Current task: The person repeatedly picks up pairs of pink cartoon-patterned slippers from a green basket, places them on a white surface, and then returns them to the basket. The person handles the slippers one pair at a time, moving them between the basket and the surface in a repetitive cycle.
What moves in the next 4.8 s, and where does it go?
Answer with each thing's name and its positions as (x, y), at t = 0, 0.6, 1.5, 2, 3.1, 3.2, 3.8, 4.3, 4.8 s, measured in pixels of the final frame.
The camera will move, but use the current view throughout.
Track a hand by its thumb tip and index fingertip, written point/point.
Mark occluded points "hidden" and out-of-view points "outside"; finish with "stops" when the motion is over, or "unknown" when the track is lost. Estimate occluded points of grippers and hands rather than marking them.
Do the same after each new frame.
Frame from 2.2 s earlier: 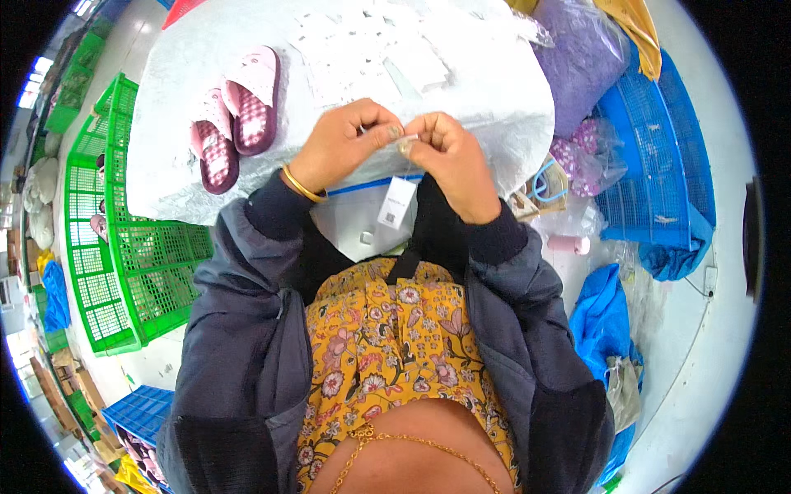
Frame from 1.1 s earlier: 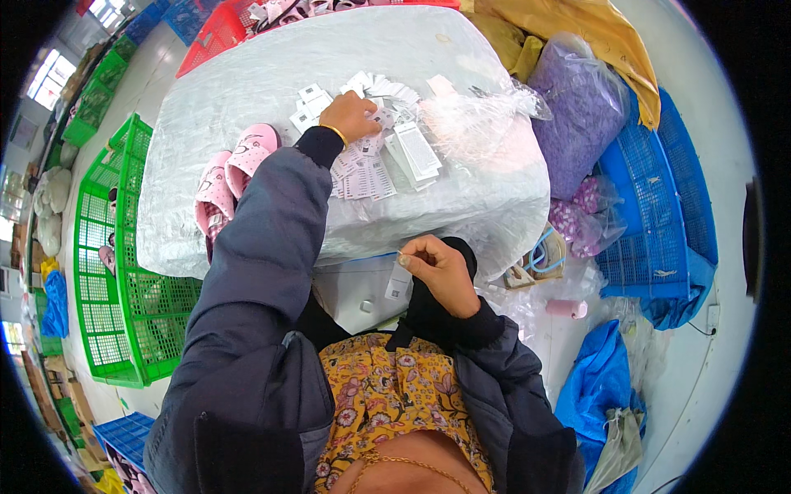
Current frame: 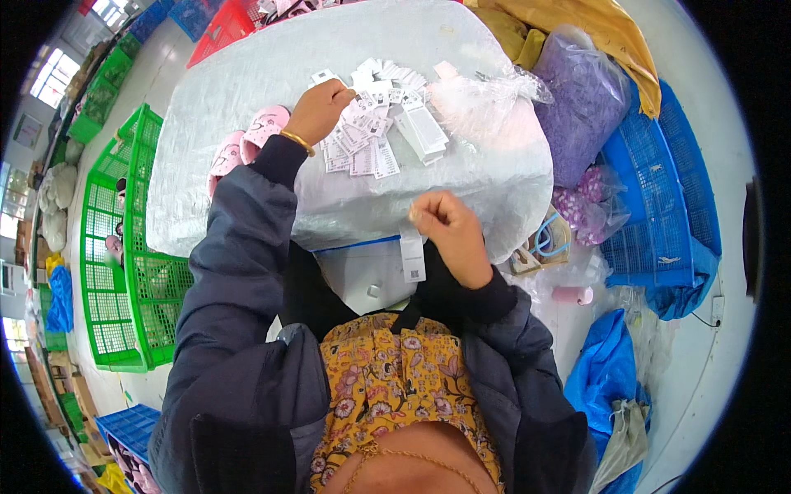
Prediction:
pair of pink cartoon slippers: (250, 142) (250, 142) (250, 142) (250, 142) (267, 185) (272, 184) (279, 184) stops
bunch of white hang tags on a string: (413, 256) (373, 261) (375, 251) (350, 270) (309, 246) (301, 246) (273, 243) stops
small white printed tag: (347, 93) (390, 160) (394, 194) hidden hidden hidden hidden hidden hidden
left hand: (351, 93)/(343, 101) (369, 158)/(366, 160) (379, 191)/(381, 194) (341, 212)/(337, 208) (268, 164)/(271, 147) (267, 152)/(269, 147) (267, 156)/(273, 153) stops
right hand: (414, 217)/(417, 210) (386, 184)/(393, 180) (390, 206)/(392, 197) (354, 223)/(351, 217) (276, 162)/(277, 160) (277, 166)/(283, 155) (283, 174)/(290, 161) stops

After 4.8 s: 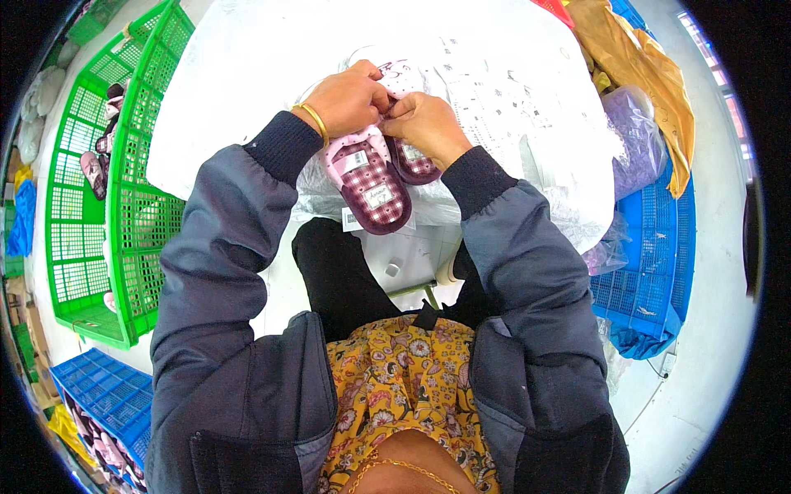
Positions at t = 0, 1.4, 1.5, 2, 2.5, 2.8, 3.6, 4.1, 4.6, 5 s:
pair of pink cartoon slippers: (379, 151) (380, 149) (380, 149) (373, 148) (387, 146) (390, 141) (390, 144) (392, 148) (373, 131) (373, 131)
bunch of white hang tags on a string: (351, 220) (376, 241) (377, 240) (376, 241) (379, 237) (378, 235) (462, 188) (435, 172) (425, 196) (424, 198)
left hand: (373, 111)/(381, 108) (362, 151)/(370, 130) (364, 150)/(372, 130) (365, 141)/(374, 132) (358, 121)/(361, 107) (361, 114)/(357, 105) (364, 125)/(365, 116) (373, 122)/(370, 121) (384, 135)/(385, 137) (393, 154)/(389, 152)
right hand: (382, 128)/(394, 125) (395, 158)/(395, 140) (394, 156)/(394, 138) (389, 148)/(393, 134) (421, 178)/(431, 163) (398, 226)/(424, 197) (468, 175)/(461, 148) (456, 148)/(458, 111) (430, 226)/(439, 181) (425, 194)/(434, 157)

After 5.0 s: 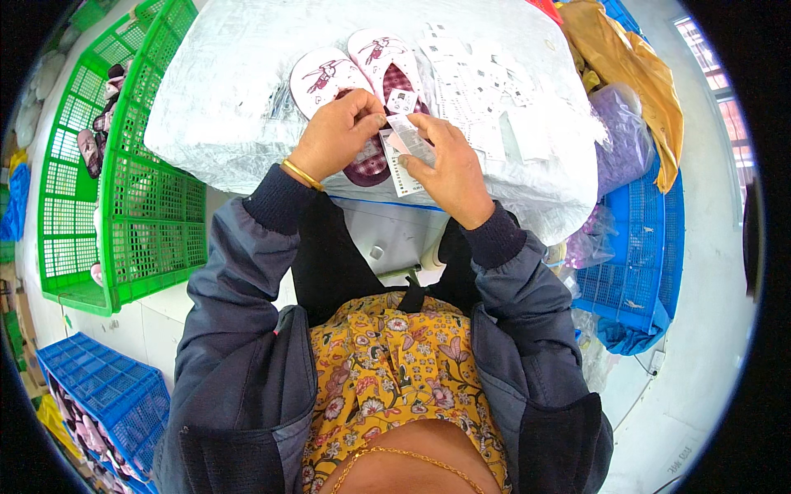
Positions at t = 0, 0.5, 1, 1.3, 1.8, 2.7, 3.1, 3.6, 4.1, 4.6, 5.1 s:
pair of pink cartoon slippers: (361, 99) (361, 99) (361, 99) (361, 99) (361, 99) (361, 99) (361, 99) (361, 99) (365, 108) outside hidden
bunch of white hang tags on a string: (405, 158) (404, 155) (384, 161) (378, 163) (402, 151) (402, 155) (399, 159) (404, 145) (441, 162) outside hidden
left hand: (377, 118)/(374, 118) (379, 124)/(376, 121) (370, 118)/(371, 118) (370, 114)/(373, 115) (378, 119)/(383, 113) (381, 123)/(386, 116) (381, 125)/(382, 118) (320, 105)/(317, 102) (275, 105)/(271, 102) (282, 107)/(280, 102) (273, 127)/(272, 122)
right hand: (406, 155)/(416, 121) (428, 131)/(428, 110) (409, 137)/(407, 132) (402, 140)/(400, 137) (402, 119)/(406, 113) (399, 124)/(401, 118) (392, 129)/(394, 124) (377, 112)/(391, 75) (400, 87)/(398, 68) outside outside

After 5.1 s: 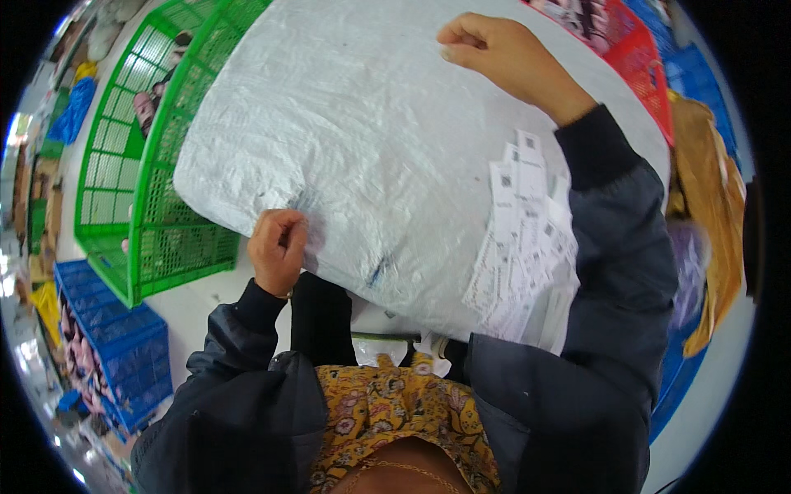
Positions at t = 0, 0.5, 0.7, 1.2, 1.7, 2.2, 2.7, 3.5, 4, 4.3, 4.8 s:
left hand: (298, 223)/(298, 220) (333, 235)/(331, 223) (306, 243)/(304, 231) (173, 291)/(175, 291) (150, 286)/(153, 289) (123, 274)/(125, 274) (107, 259)/(106, 257) (113, 214)/(113, 210) (106, 213)/(105, 208) (111, 217)/(110, 212) (155, 227)/(160, 229)
right hand: (452, 56)/(452, 47) (339, 142)/(354, 94) (345, 162)/(371, 105) (368, 164)/(390, 109) (383, 161)/(412, 120) (191, 172)/(198, 159) (161, 172)/(165, 167) (175, 178)/(179, 175) (163, 172)/(164, 162) (157, 171)/(162, 166) (152, 172)/(157, 175)

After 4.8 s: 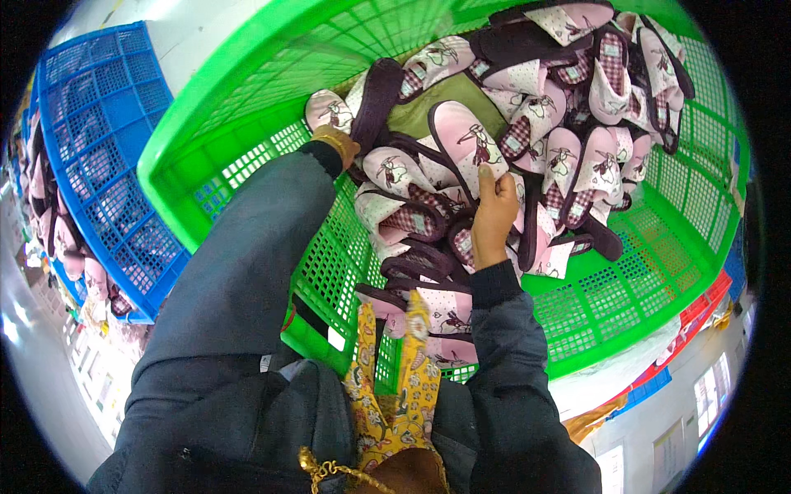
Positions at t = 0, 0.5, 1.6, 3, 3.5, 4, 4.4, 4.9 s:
pink cartoon slipper: (473, 151) (483, 172) (510, 183) (592, 256) (587, 254) (579, 250) stops
pink cartoon slipper: (328, 114) (323, 110) (363, 166) (543, 267) (540, 267) (534, 262) stops
pink cartoon slipper: (374, 101) (374, 101) (374, 101) (362, 96) (359, 148) (362, 143) (346, 133) (406, 96)
pink cartoon slipper: (398, 216) (398, 216) (398, 216) (398, 216) (398, 216) (398, 216) (398, 216) (411, 201)
left hand: (353, 149)/(353, 148) (336, 138)/(347, 112) (352, 166)/(349, 151) (350, 115)/(331, 106) (358, 150)/(339, 111) (339, 146)/(337, 117) (322, 133)/(313, 111) (380, 177)/(365, 172)
right hand: (487, 165)/(485, 173) (494, 190)/(490, 191) (485, 204)/(485, 213) (561, 294)/(574, 280) (554, 290)/(568, 279) (551, 284)/(562, 272) stops

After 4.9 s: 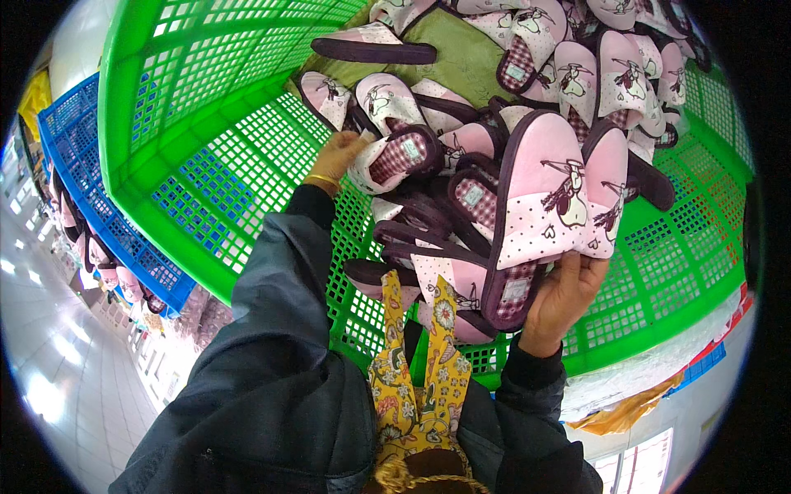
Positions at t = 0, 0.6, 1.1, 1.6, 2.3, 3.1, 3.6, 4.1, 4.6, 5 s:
pink cartoon slipper: (602, 191) (599, 192) (599, 192) (603, 193) (602, 193) (606, 194) (626, 205) (652, 222) (655, 226) (650, 221)
pink cartoon slipper: (538, 216) (529, 216) (533, 217) (535, 217) (533, 216) (535, 217) (556, 219) (586, 229) stops
pink cartoon slipper: (371, 47) (344, 65) (344, 65) (344, 65) (344, 65) (344, 65) (344, 65) (344, 65) (344, 65) hidden
pink cartoon slipper: (394, 158) (343, 112) (369, 84) (390, 60) (377, 77) (377, 77) (403, 74) (435, 89) stops
pink cartoon slipper: (388, 104) (388, 104) (388, 104) (388, 104) (440, 81) (441, 99) stops
pink cartoon slipper: (466, 144) (466, 144) (466, 144) (466, 144) (466, 144) (466, 144) (466, 144) (463, 154) (463, 141) (485, 106)
left hand: (368, 139)/(357, 137) (325, 119)/(319, 118) (344, 53)/(345, 50) (383, 87)/(379, 73) (430, 113)/(420, 103) (340, 102)/(340, 98) (395, 100)/(393, 95) (461, 130)/(487, 124) (450, 112)/(461, 101) (459, 57)/(465, 48)
right hand: (572, 245)/(591, 229) (566, 246)/(587, 228) (566, 249)/(587, 230) (572, 247)/(592, 230) (570, 247)/(589, 231) (572, 250)/(593, 234) (591, 253)/(607, 236) (612, 269)/(627, 250) (616, 270)/(631, 254) (615, 268)/(626, 249)

